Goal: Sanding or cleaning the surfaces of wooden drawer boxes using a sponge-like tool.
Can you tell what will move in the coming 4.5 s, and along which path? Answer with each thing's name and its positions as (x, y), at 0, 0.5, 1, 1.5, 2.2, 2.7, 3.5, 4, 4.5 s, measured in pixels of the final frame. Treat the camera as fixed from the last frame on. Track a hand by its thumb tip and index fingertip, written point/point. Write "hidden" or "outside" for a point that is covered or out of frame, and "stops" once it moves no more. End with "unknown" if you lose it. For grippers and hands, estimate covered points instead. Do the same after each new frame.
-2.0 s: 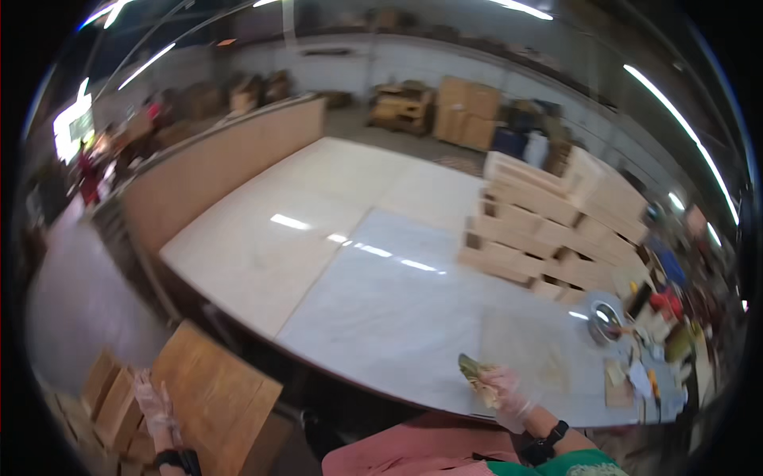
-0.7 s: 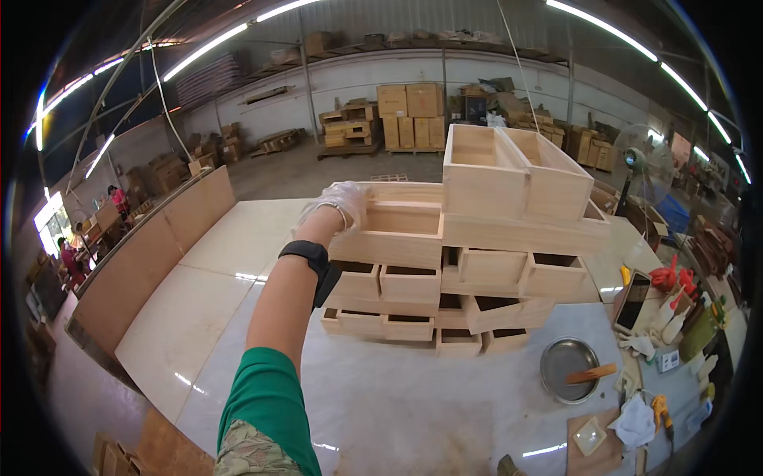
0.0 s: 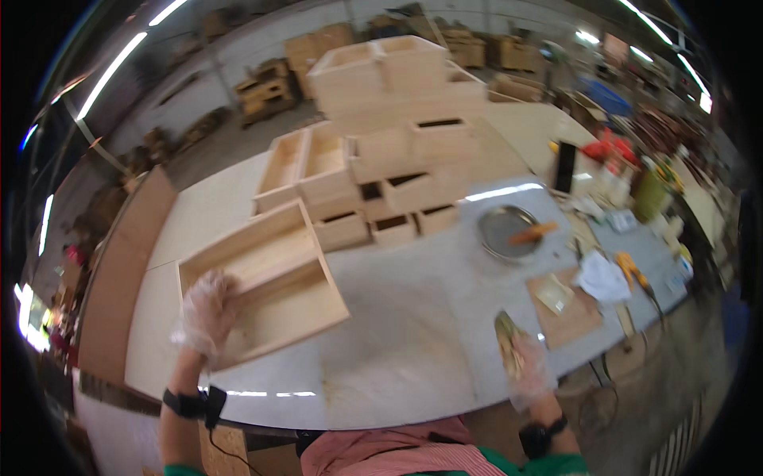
green folded wiping rag: (508, 338) (534, 247) (512, 244) (525, 254) (481, 371) (447, 287) (328, 317) (357, 357) (456, 324)
long wooden drawer box: (274, 314) (405, 373) (400, 378) (406, 378) stops
long wooden drawer box: (248, 252) (390, 323) stops
left hand: (241, 296)/(234, 286) (383, 360)/(379, 347) (347, 374)/(340, 355) (355, 369)/(351, 355) (353, 365)/(352, 351) (356, 367)/(355, 354) (357, 363)/(324, 337) (353, 365)/(327, 347) (350, 393)/(325, 361)
right hand: (510, 350)/(510, 338) (539, 264)/(536, 252) (513, 249)/(517, 249) (523, 255)/(519, 249) (494, 385)/(484, 357) (468, 295)/(451, 273) (338, 326)/(333, 318) (381, 358)/(365, 349) (480, 335)/(458, 315)

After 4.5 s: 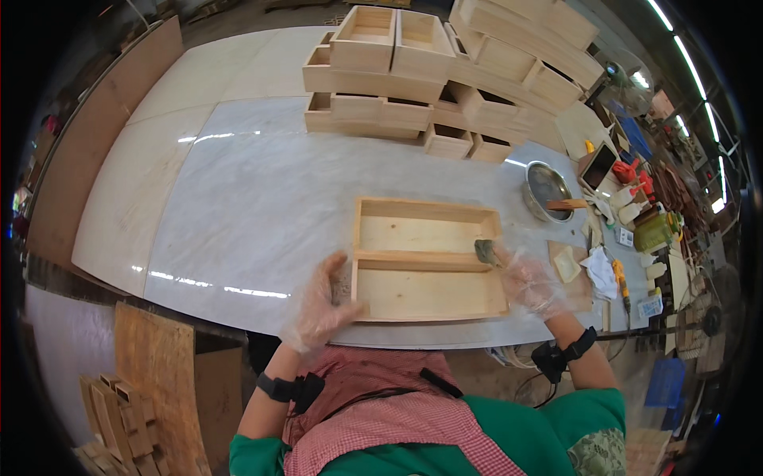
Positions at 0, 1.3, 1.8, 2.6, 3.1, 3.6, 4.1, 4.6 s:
green folded wiping rag: (486, 251) (508, 317) (514, 288) (509, 259) (358, 256) (518, 265) (525, 298) (505, 269)
left hand: (367, 299)/(337, 253) (366, 324)/(334, 268) (368, 324)/(363, 304) (364, 324)/(360, 309) (373, 324)/(364, 310) (375, 326)/(363, 313) (372, 307)/(360, 309) (376, 342)/(357, 294)
right hand: (506, 270)/(492, 243) (523, 336)/(512, 311) (523, 310)/(516, 285) (516, 274)/(510, 251) (390, 262)/(391, 255) (535, 279)/(530, 259) (526, 310)/(529, 290) (503, 288)/(511, 262)

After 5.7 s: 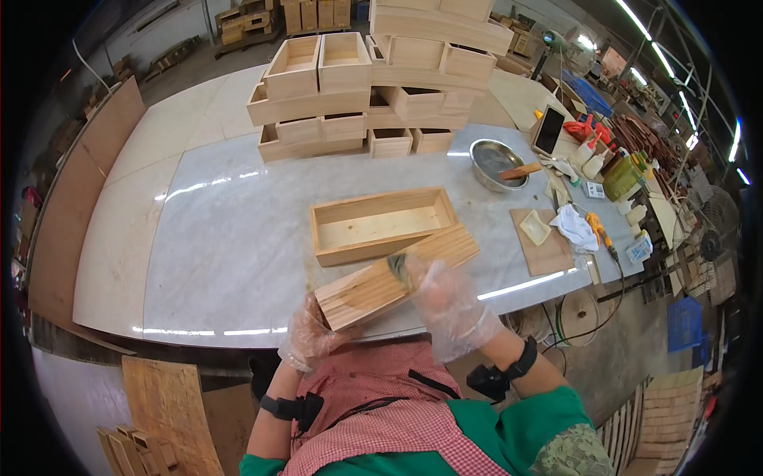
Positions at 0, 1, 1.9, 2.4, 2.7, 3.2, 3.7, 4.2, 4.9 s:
green folded wiping rag: (401, 269) (340, 318) (384, 290) (489, 228) (452, 213) (490, 275) (386, 222) (362, 206) (408, 184)
long wooden drawer box: (393, 278) (398, 274) (397, 277) (394, 275) (394, 277) (391, 273) (351, 263) (387, 233) (395, 239)
left hand: (362, 329)/(336, 291) (353, 324)/(339, 284) (360, 329)/(336, 288) (358, 330)/(331, 287) (360, 328)/(339, 287) (352, 331)/(330, 288) (346, 303)/(294, 213) (400, 270)/(373, 200) (401, 271)/(370, 207)
right hand: (430, 262)/(433, 257) (366, 329)/(346, 301) (412, 297)/(400, 272) (492, 237)/(486, 228) (470, 221)/(466, 215) (499, 288)/(496, 273) (426, 244)/(413, 205) (426, 225)/(406, 206) (442, 216)/(419, 195)

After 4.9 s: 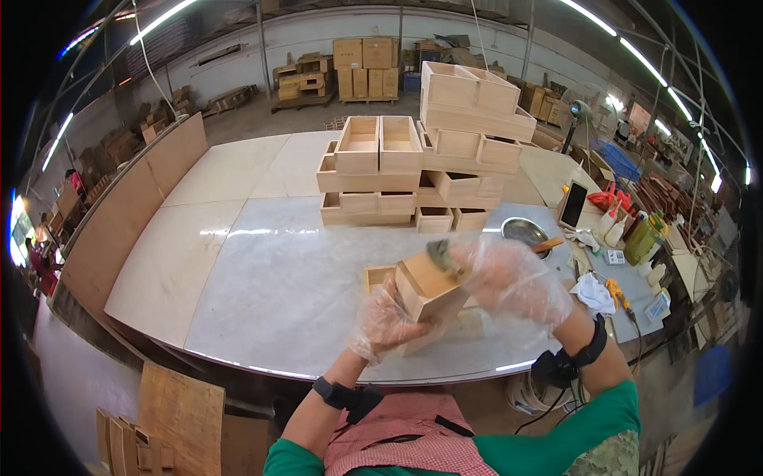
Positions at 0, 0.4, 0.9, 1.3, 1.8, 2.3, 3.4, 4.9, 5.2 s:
green folded wiping rag: (442, 255) (480, 249) (465, 261) (394, 292) (528, 282) (474, 313) (455, 306) (370, 332) (355, 364)
long wooden drawer box: (430, 297) (431, 289) (431, 294) (435, 282) (443, 298) (421, 329) (405, 347) (417, 335) (418, 333)
left hand: (433, 322)/(413, 272) (432, 322)/(410, 268) (431, 326)/(410, 271) (415, 317)/(412, 281) (440, 323)/(418, 273) (442, 351)/(433, 300) (373, 380)/(352, 349) (384, 373)/(363, 341) (381, 376)/(366, 348)
right hand: (466, 278)/(450, 263) (492, 253)/(487, 247) (485, 274)/(478, 256) (418, 320)/(419, 311) (532, 299)/(527, 280) (483, 330)/(479, 315) (461, 321)/(463, 312) (388, 342)/(378, 324) (381, 374)/(367, 359)

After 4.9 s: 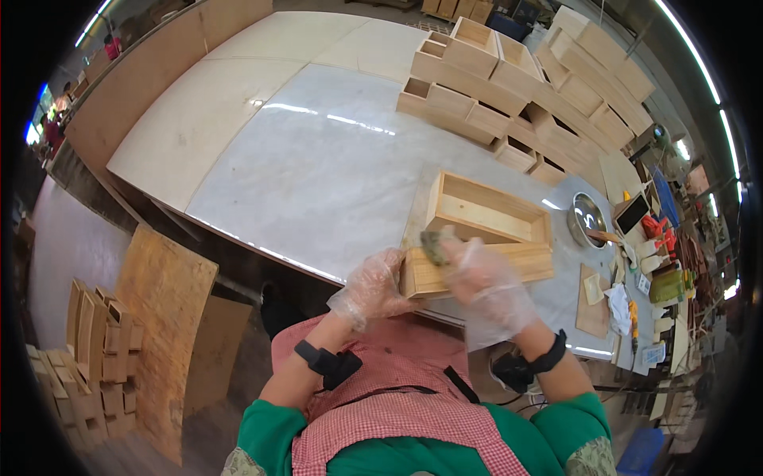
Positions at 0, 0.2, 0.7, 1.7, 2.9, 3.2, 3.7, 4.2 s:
green folded wiping rag: (434, 248) (401, 279) (449, 272) (546, 220) (562, 185) (535, 178) (491, 194) (518, 190)
long wooden drawer box: (477, 269) (478, 267) (473, 270) (517, 240) (505, 224) (513, 226) (527, 220) (518, 224)
left hand: (424, 299)/(412, 253) (421, 302)/(413, 262) (421, 300)/(407, 257) (510, 275)/(505, 173) (502, 263)/(501, 194) (508, 262)/(502, 202) (507, 275)/(516, 213) (507, 263)/(499, 206)
right hand: (451, 266)/(445, 241) (427, 300)/(418, 277) (470, 292)/(472, 265) (565, 259)/(571, 221) (573, 217)/(568, 193) (534, 217)/(534, 204) (508, 242)/(503, 210) (541, 240)/(536, 218)

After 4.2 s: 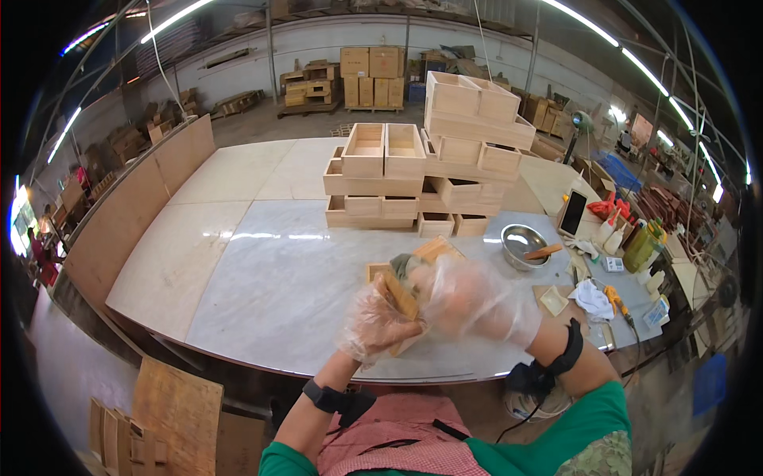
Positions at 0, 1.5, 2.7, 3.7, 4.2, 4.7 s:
green folded wiping rag: (404, 267) (447, 217) (494, 307) (430, 343) (396, 352) (377, 361)
long wooden drawer box: (423, 289) (415, 286) (381, 299) (404, 348) (420, 347) (419, 345)
left hand: (422, 322)/(406, 281) (419, 321)/(402, 269) (382, 317)/(353, 286) (350, 375)/(333, 318) (384, 387)/(357, 327) (375, 372)/(359, 330)
right hand: (438, 295)/(428, 281) (458, 228)/(450, 218) (500, 309)/(489, 300) (444, 355)/(439, 334) (425, 356)/(424, 343) (406, 367)/(398, 358)

